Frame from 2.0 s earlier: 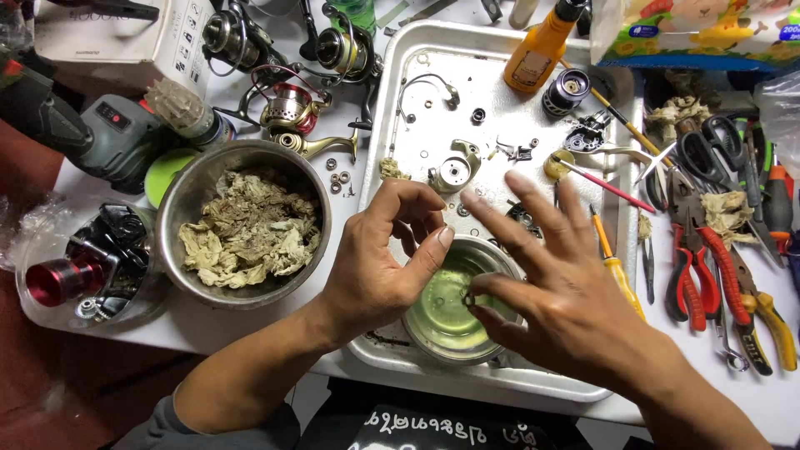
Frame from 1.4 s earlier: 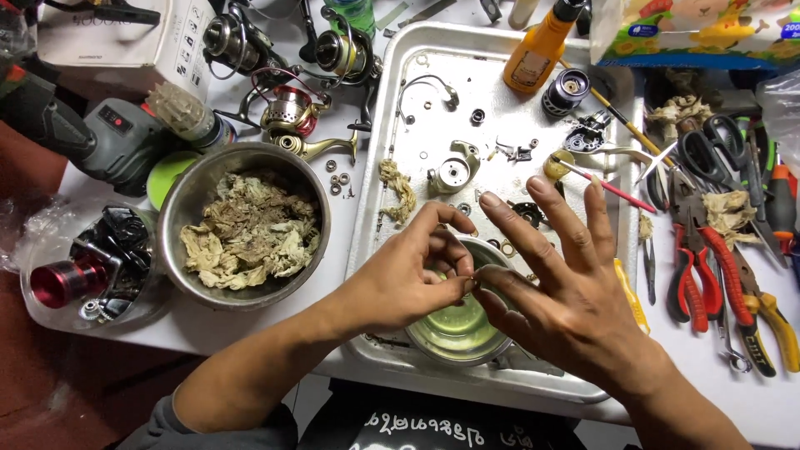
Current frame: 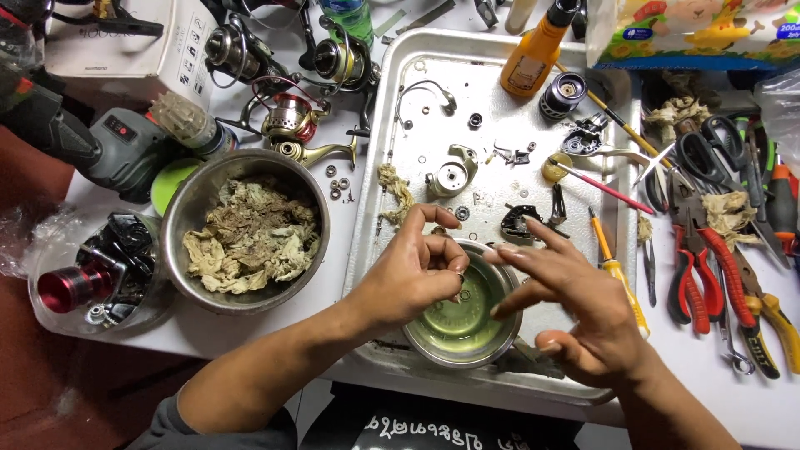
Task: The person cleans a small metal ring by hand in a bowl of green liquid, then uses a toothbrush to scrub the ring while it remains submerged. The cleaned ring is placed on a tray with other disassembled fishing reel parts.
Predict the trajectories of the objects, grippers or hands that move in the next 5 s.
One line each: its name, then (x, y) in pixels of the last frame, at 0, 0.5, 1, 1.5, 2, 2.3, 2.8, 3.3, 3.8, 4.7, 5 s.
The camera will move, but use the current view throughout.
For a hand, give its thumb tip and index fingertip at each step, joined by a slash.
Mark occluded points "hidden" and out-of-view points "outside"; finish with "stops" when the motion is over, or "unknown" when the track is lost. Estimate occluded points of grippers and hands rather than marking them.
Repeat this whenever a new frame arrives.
small metal ring bearing: (460, 276) (458, 272) (457, 268) (454, 261) (459, 270) (459, 269) (455, 264) (452, 262) (454, 264) (458, 267) (463, 270)
left hand: (454, 284)/(457, 231) (456, 285)/(459, 232) (457, 270)/(446, 216) (450, 265)/(440, 214) (456, 272)/(445, 226) (454, 274)/(447, 224) (450, 267)/(440, 219) (447, 263)/(438, 216) (458, 282)/(451, 233) (451, 267)/(443, 220) (456, 274)/(451, 227)
right hand: (548, 348)/(509, 252) (526, 351)/(491, 252) (548, 360)/(506, 222) (582, 337)/(529, 222) (552, 343)/(495, 238) (594, 324)/(519, 232) (557, 355)/(502, 226) (606, 309)/(540, 227) (545, 353)/(490, 236) (568, 351)/(500, 227) (604, 332)/(529, 228)

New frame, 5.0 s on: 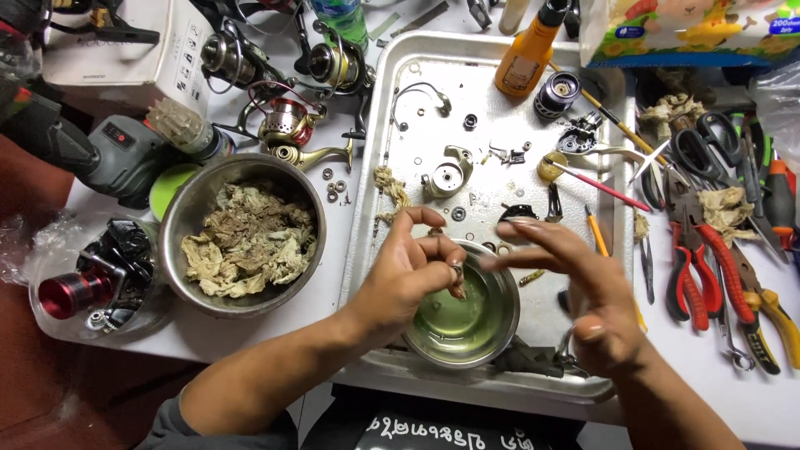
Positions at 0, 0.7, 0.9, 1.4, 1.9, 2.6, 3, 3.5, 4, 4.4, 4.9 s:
small metal ring bearing: (458, 270) (458, 271) (458, 271) (458, 271) (458, 270) (457, 271) (459, 273) (477, 268) (452, 315) stops
left hand: (451, 274)/(445, 228) (452, 273)/(443, 229) (458, 285)/(450, 236) (457, 282)/(446, 234) (454, 275)/(443, 230) (452, 275)/(444, 228) (452, 277)/(444, 230) (475, 275)/(448, 224) (447, 250)/(424, 216) (439, 239)/(416, 212) (434, 243)/(417, 216)
right hand: (593, 329)/(521, 227) (578, 326)/(500, 231) (537, 346)/(475, 239) (549, 347)/(491, 228) (562, 331)/(497, 226) (601, 317)/(517, 230) (586, 304)/(521, 229) (478, 280)/(481, 260) (459, 317)/(447, 289) (478, 295)/(477, 269) (468, 308)/(478, 301)

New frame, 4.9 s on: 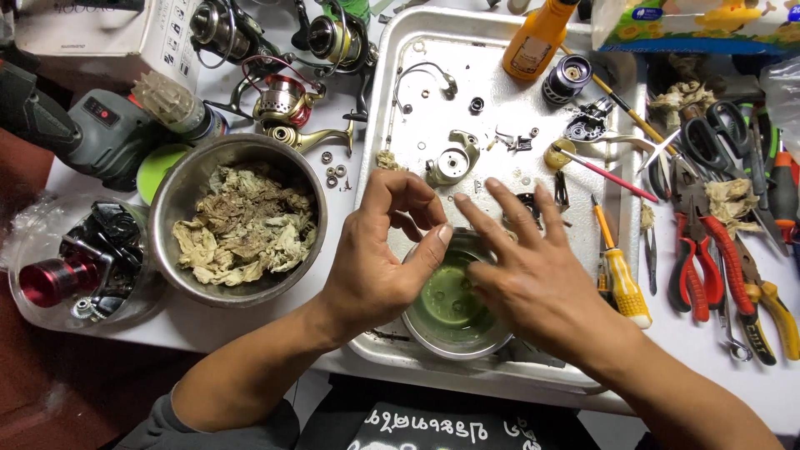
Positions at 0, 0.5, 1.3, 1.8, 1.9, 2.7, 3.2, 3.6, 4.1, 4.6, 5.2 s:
small metal ring bearing: (466, 289) (463, 293) (478, 277) (474, 276) (470, 272) (469, 269) (470, 271) (468, 266) (466, 261) hidden hidden
left hand: (447, 232)/(429, 202) (453, 237)/(440, 222) (474, 280)/(464, 233) (464, 282)/(464, 228) (457, 278)/(458, 225) (461, 275)/(457, 227) (464, 278)/(460, 228) (466, 280)/(467, 231) (459, 268)/(451, 219) (464, 276)/(459, 225) (466, 275)/(460, 228)
right hand: (474, 298)/(484, 290) (465, 290)/(466, 275) (490, 290)/(488, 265) (487, 299)/(482, 264) (483, 321)/(478, 251) (546, 317)/(510, 236) (560, 314)/(520, 242) (513, 345)/(476, 247) (614, 322)/(537, 218) (539, 348)/(492, 236) (558, 332)/(488, 239)

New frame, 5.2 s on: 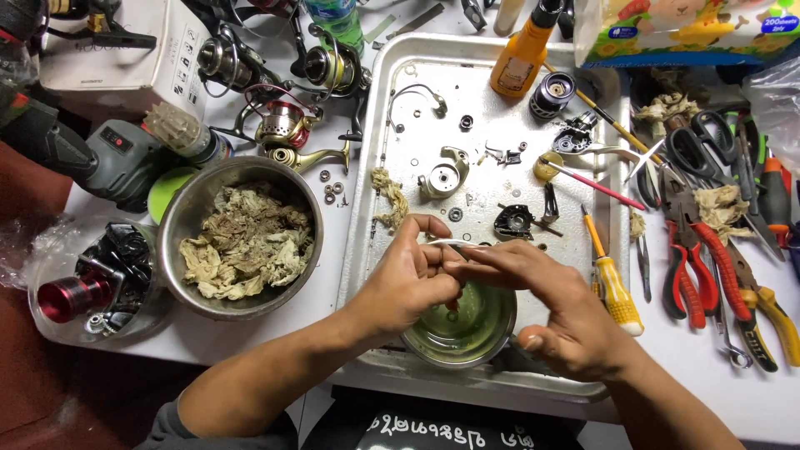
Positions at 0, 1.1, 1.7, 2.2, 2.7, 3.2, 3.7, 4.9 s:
right hand: (528, 337)/(469, 251) (583, 304)/(507, 235) (592, 303)/(506, 248) (563, 338)/(482, 237) (570, 328)/(491, 242) (559, 330)/(487, 238) (601, 308)/(502, 240) (550, 338)/(478, 227)

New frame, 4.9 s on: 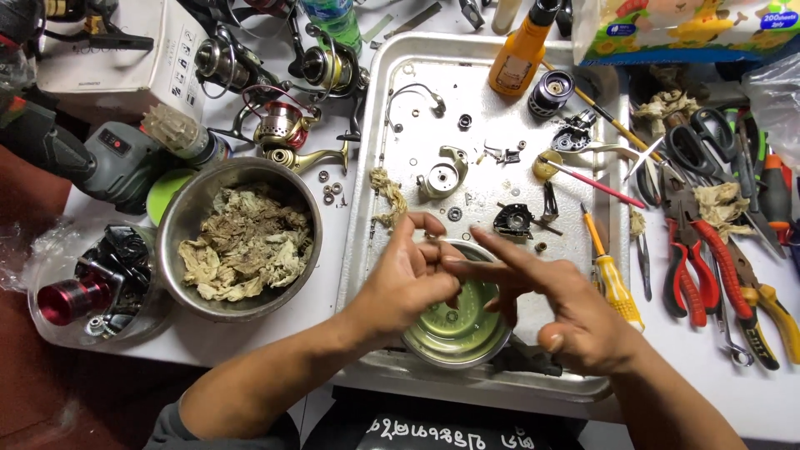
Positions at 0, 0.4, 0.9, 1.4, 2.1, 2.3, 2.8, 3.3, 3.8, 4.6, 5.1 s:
small metal ring bearing: hidden (449, 265) (455, 275) (456, 273) (473, 274) (466, 287) (457, 304) stops
small metal ring bearing: (433, 307) (433, 307) (433, 307) (433, 307) (433, 307) (433, 307) (433, 307) hidden hidden (468, 276) (448, 272)
left hand: (451, 285)/(443, 238) (445, 271)/(432, 224) (449, 282)/(441, 233) (450, 282)/(439, 233) (469, 276)/(450, 231) (453, 252)/(423, 214) (442, 246)/(423, 220) (433, 249)/(421, 230) (429, 248)/(421, 236) (461, 282)/(460, 247) (442, 278)/(439, 231)
right hand: (548, 337)/(476, 226) (598, 311)/(510, 223) (548, 332)/(482, 240) (573, 318)/(494, 244) (473, 283)/(479, 270) (465, 297)/(467, 276) (486, 274)/(487, 257) (448, 312)/(452, 305) (430, 313)/(437, 299) (478, 279)/(480, 268) (506, 293)/(505, 228)

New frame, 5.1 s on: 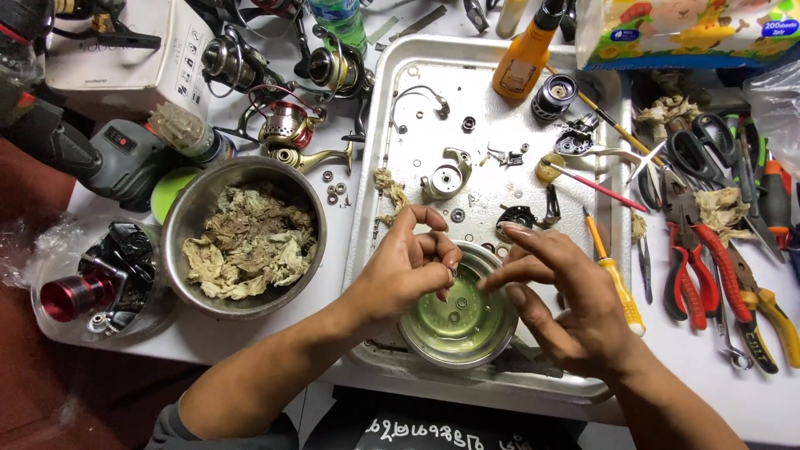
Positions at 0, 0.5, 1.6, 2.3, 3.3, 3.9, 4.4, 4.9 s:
small metal ring bearing: (451, 271) (453, 272) hidden hidden (468, 289) (530, 259) (524, 286) hidden
left hand: (446, 277)/(443, 231) (448, 277)/(444, 232) (452, 298)/(470, 261) (445, 258)/(439, 223) (436, 252)/(428, 234) (444, 271)/(446, 228) (447, 270)/(446, 227) (442, 264)/(443, 229)
right hand: (509, 292)/(510, 227) (512, 294)/(498, 234) (474, 284)/(471, 261) (439, 314)/(449, 300) (468, 294)/(473, 287) (531, 268)/(536, 253) (524, 309)/(528, 302) (476, 306)/(480, 303)

